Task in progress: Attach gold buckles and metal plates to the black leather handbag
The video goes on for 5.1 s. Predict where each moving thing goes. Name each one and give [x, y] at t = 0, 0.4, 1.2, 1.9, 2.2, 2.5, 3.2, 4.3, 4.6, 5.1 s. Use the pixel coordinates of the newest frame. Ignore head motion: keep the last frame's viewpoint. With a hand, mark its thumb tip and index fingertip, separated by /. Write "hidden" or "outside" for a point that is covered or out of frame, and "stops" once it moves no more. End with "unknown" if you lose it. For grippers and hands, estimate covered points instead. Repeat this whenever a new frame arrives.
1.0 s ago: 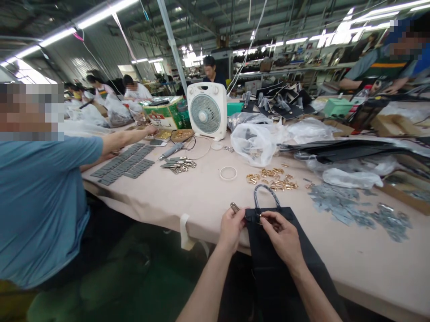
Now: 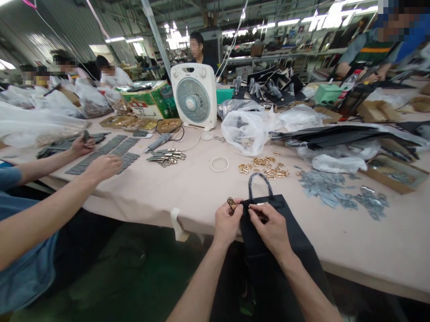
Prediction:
black leather handbag panel: [274, 250] [276, 249] [274, 252] [275, 253] [277, 251] [279, 243] [275, 232] [276, 238] [275, 240] [284, 255]
small gold buckle: hidden hidden hidden hidden hidden hidden [285, 172] [281, 170] [280, 170] [310, 175]
left hand: [243, 205]/[243, 201] [244, 205]/[243, 201] [241, 205]/[243, 207] [243, 206]/[242, 209] [242, 206]/[241, 208] [239, 202]/[241, 208] [242, 204]/[243, 208] [242, 204]/[243, 210] [242, 205]/[243, 210] [241, 205]/[232, 190]
right hand: [251, 211]/[248, 208] [250, 209]/[247, 206] [252, 216]/[247, 208] [252, 217]/[244, 206] [250, 221]/[242, 207] [250, 229]/[244, 209] [282, 172]/[285, 169] [284, 174]/[286, 163] [281, 168]/[281, 170] [323, 168]/[313, 168]

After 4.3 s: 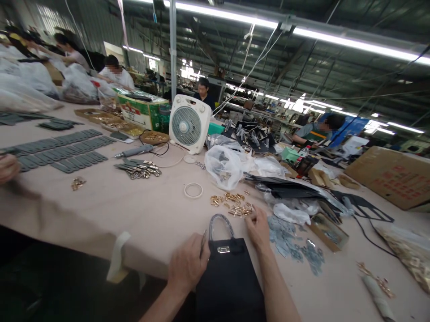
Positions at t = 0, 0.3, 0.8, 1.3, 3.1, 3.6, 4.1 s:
black leather handbag panel: [230, 288] [228, 290] [234, 311] [232, 320] [223, 276] [224, 270] [225, 266]
small gold buckle: [248, 211] [248, 211] [270, 222] [253, 253] hidden hidden hidden
left hand: [205, 241]/[204, 248] [205, 242]/[204, 248] [204, 241]/[199, 223] [234, 259]/[231, 251] [245, 276]/[233, 252] unknown
right hand: [250, 216]/[253, 205] [249, 209]/[248, 211] [280, 218]/[273, 215] [251, 258]/[250, 248] unknown

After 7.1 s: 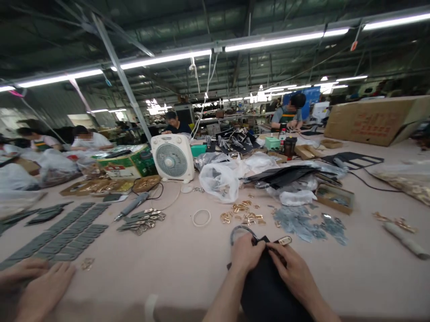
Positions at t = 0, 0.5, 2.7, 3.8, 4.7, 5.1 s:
black leather handbag panel: [263, 291] [263, 283] [278, 312] [277, 313] [279, 313] [276, 314]

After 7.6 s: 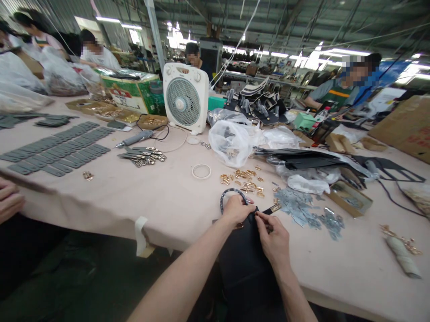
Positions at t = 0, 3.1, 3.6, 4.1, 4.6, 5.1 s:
black leather handbag panel: [246, 262] hidden [277, 264] [305, 296] [293, 287] outside

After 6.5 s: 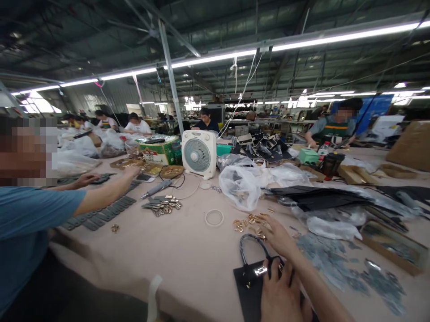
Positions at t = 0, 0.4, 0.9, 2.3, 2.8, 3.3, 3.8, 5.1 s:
black leather handbag panel: [261, 302] [263, 303] [265, 312] outside outside [280, 316] [279, 319] hidden
left hand: [304, 303]/[303, 265] [296, 296]/[307, 264] [301, 302]/[311, 271] [321, 304]/[316, 273] [317, 302]/[313, 270] [316, 303]/[310, 269] [314, 302]/[306, 267] unknown
right hand: [261, 227]/[257, 219] [260, 218]/[256, 217] [243, 229]/[239, 220] [265, 232]/[263, 219] [263, 233]/[262, 219] [270, 218]/[266, 219] [264, 226]/[264, 218] unknown

